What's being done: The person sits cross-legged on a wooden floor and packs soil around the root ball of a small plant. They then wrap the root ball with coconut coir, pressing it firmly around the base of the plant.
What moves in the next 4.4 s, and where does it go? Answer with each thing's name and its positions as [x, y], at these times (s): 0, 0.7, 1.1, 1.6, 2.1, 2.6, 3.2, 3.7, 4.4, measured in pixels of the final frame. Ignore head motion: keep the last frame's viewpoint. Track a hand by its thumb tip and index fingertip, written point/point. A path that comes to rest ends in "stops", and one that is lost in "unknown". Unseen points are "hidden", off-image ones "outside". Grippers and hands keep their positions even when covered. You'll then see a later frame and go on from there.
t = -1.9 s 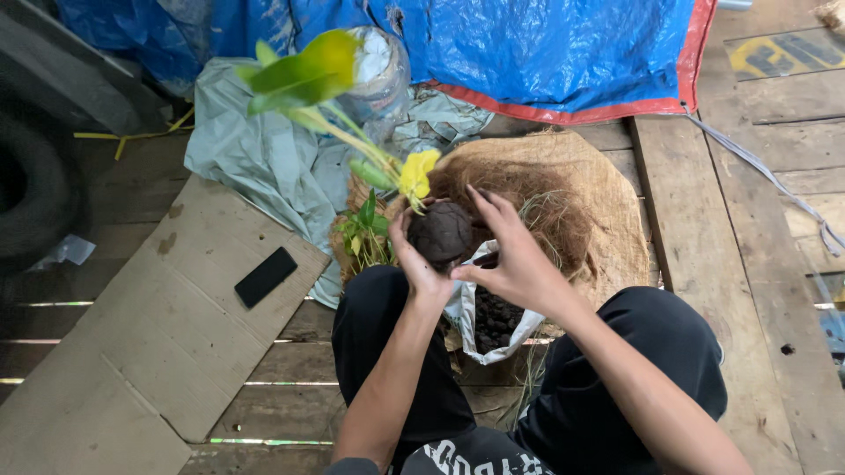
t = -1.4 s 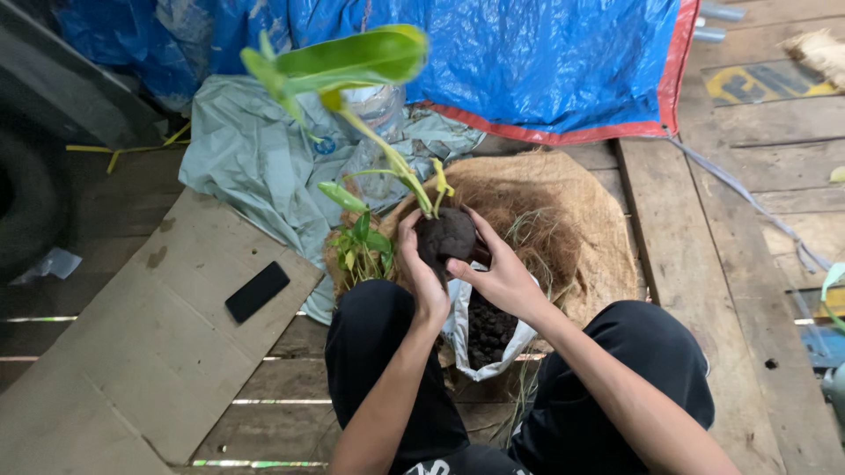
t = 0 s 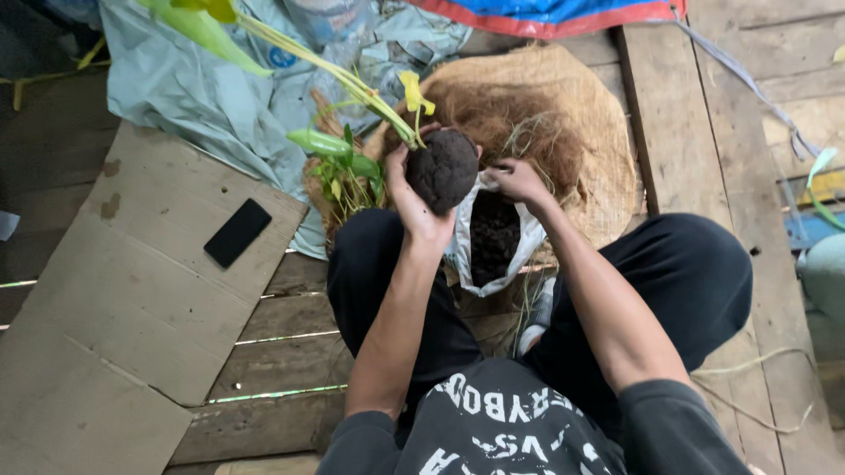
leafy plant with soil root ball: [441, 169] [452, 181] [457, 180] [452, 183] [458, 178] [456, 176] [460, 175] [455, 175] [436, 176]
left hand: [401, 144]/[435, 126] [411, 149]/[450, 139] [417, 145]/[457, 139] [412, 152]/[454, 146] [420, 141]/[459, 137] [417, 139]/[458, 134] [424, 141]/[459, 136] [418, 140]/[458, 136] [400, 142]/[439, 134]
right hand: [488, 171]/[490, 170] [484, 223]/[490, 204] [479, 225]/[489, 210] [474, 223]/[493, 197] [477, 223]/[488, 210] [477, 221]/[484, 211] [473, 234]/[473, 210] [473, 251]/[464, 223] [487, 225]/[487, 210]

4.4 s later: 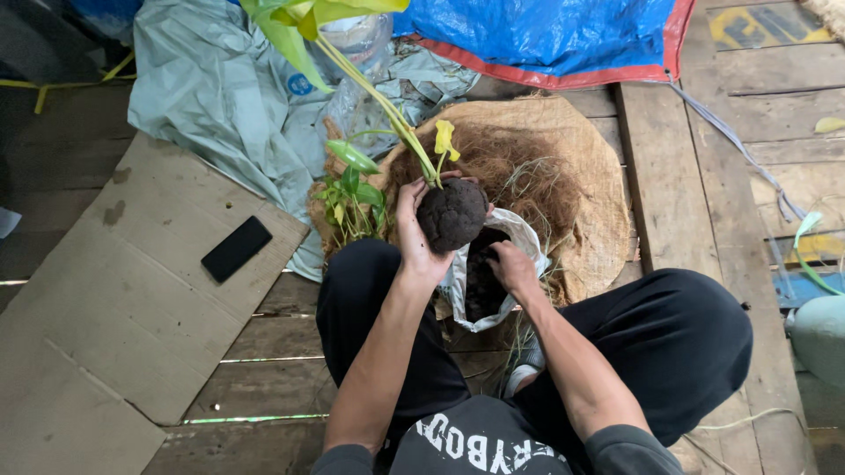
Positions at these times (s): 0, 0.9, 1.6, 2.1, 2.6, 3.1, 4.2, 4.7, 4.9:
handful of dark soil: hidden hidden hidden hidden hidden hidden hidden [509, 235] [535, 203]
right hand: [490, 262]/[491, 248] [494, 253]/[490, 245] [499, 244]/[491, 248] [498, 244]/[494, 239] [510, 257]/[511, 244] [482, 281]/[490, 258] [494, 249]/[490, 239] [496, 231]/[494, 222] [516, 211]/[518, 196]

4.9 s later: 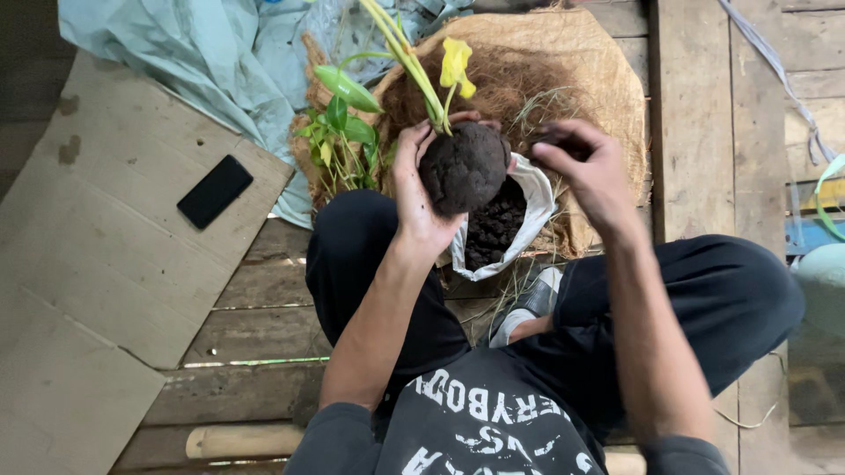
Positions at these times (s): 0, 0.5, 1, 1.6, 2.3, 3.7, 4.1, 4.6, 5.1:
leafy plant with soil root ball: [463, 166] [514, 196] [511, 195] [498, 186] [479, 177] [494, 170] [490, 167] [461, 168] [465, 166]
handful of dark soil: [562, 144] [612, 101] [590, 108] [597, 78] [582, 102] [569, 129] [568, 104] [528, 153] [520, 161]
left hand: [421, 121]/[473, 115] [479, 135]/[544, 148] [485, 137]/[539, 139] [463, 129]/[513, 124] [441, 128]/[493, 127] [453, 121]/[508, 117] [446, 117]/[503, 110] [404, 140]/[457, 115] [407, 138]/[458, 113]
right hand: [539, 153]/[542, 132] [599, 120]/[599, 85] [575, 128]/[568, 97] [594, 83]/[585, 56] [583, 102]/[569, 76] [573, 125]/[563, 111] [582, 120]/[568, 89] [521, 177]/[535, 129] [518, 191]/[525, 145]

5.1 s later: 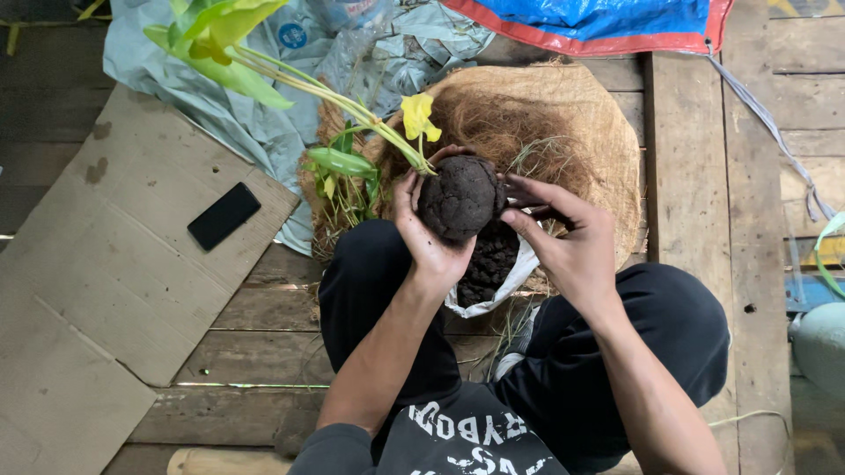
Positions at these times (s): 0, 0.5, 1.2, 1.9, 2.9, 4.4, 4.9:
handful of dark soil: [508, 193] [504, 192] [508, 202] [506, 200] [538, 200] [544, 205] [549, 201]
left hand: [409, 170]/[454, 151] [408, 166]/[454, 147] [422, 170]/[467, 156] [421, 170]/[462, 154] [426, 165]/[471, 166] [418, 161]/[470, 163] [425, 165]/[479, 163]
right hand: [506, 220]/[513, 179] [499, 214]/[509, 182] [502, 220]/[510, 202] [502, 221]/[508, 198] [502, 227]/[515, 177] [499, 242]/[546, 138] [491, 242]/[548, 143]

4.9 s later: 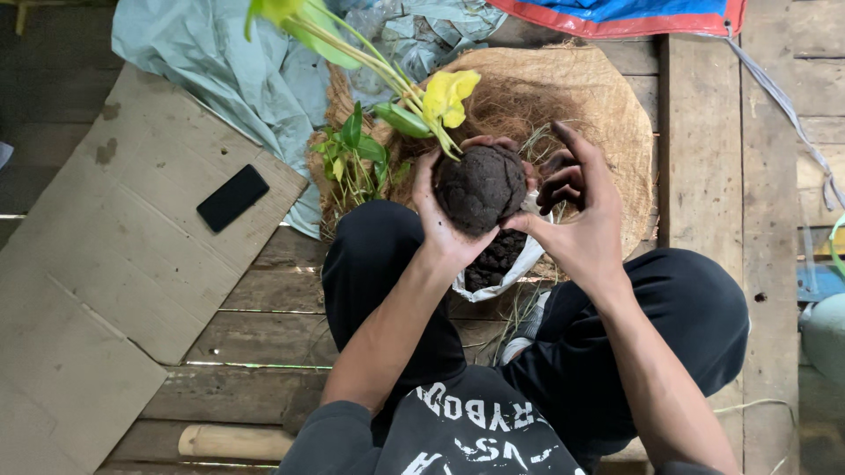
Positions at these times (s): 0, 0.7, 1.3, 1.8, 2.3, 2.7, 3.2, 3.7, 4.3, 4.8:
leafy plant with soil root ball: [479, 189] [475, 188] [481, 190] [492, 201] [498, 205] [502, 206] [491, 198] [492, 199] [497, 203] [500, 204]
handful of dark soil: [558, 183] [523, 189] [533, 188] [542, 187] [557, 186] [569, 184] [590, 172] [591, 172] [531, 199] [522, 193]
left hand: [432, 147]/[488, 145] [428, 153]/[477, 143] [435, 153]/[485, 146] [446, 153]/[496, 156] [458, 154]/[503, 157] [462, 153]/[511, 159] [451, 150]/[503, 155] [450, 152]/[504, 158] [459, 160]/[514, 160] [466, 168]/[507, 159]
right hand: [499, 226]/[558, 124] [512, 217]/[522, 191] [539, 196]/[545, 178] [537, 201]/[540, 171] [543, 199]/[545, 181] [555, 186]/[559, 179] [589, 156]/[583, 146] [600, 153]/[596, 141] [526, 226]/[527, 192] [521, 213]/[530, 194]

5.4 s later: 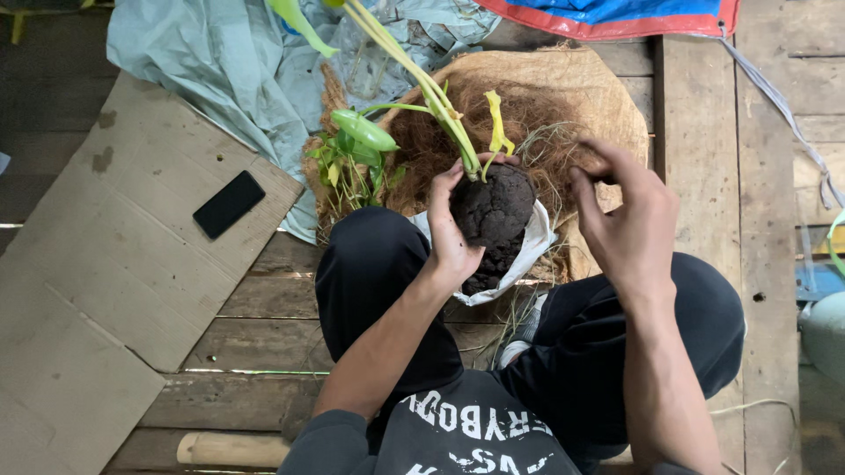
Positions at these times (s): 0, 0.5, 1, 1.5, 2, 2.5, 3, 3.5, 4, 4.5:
leafy plant with soil root ball: [492, 205] [500, 207] [520, 208] [516, 203] [515, 217] [522, 191] [514, 214] [513, 210] [511, 196] [502, 197]
left hand: [451, 169]/[496, 160] [459, 165]/[502, 154] [490, 176]/[529, 171] [485, 159]/[525, 158] [473, 178]/[491, 135] [475, 172]/[496, 137] [474, 174]/[500, 133] [449, 176]/[472, 136] [439, 168]/[481, 123] [439, 166]/[479, 116]
right hand: [577, 179]/[584, 143] [564, 179]/[553, 134] [551, 186]/[551, 118] [556, 160]/[533, 123] [548, 182]/[522, 183] [575, 159]/[534, 150] [568, 176]/[527, 148] [560, 176]/[521, 180] [499, 202]/[511, 153] [479, 208]/[494, 167]

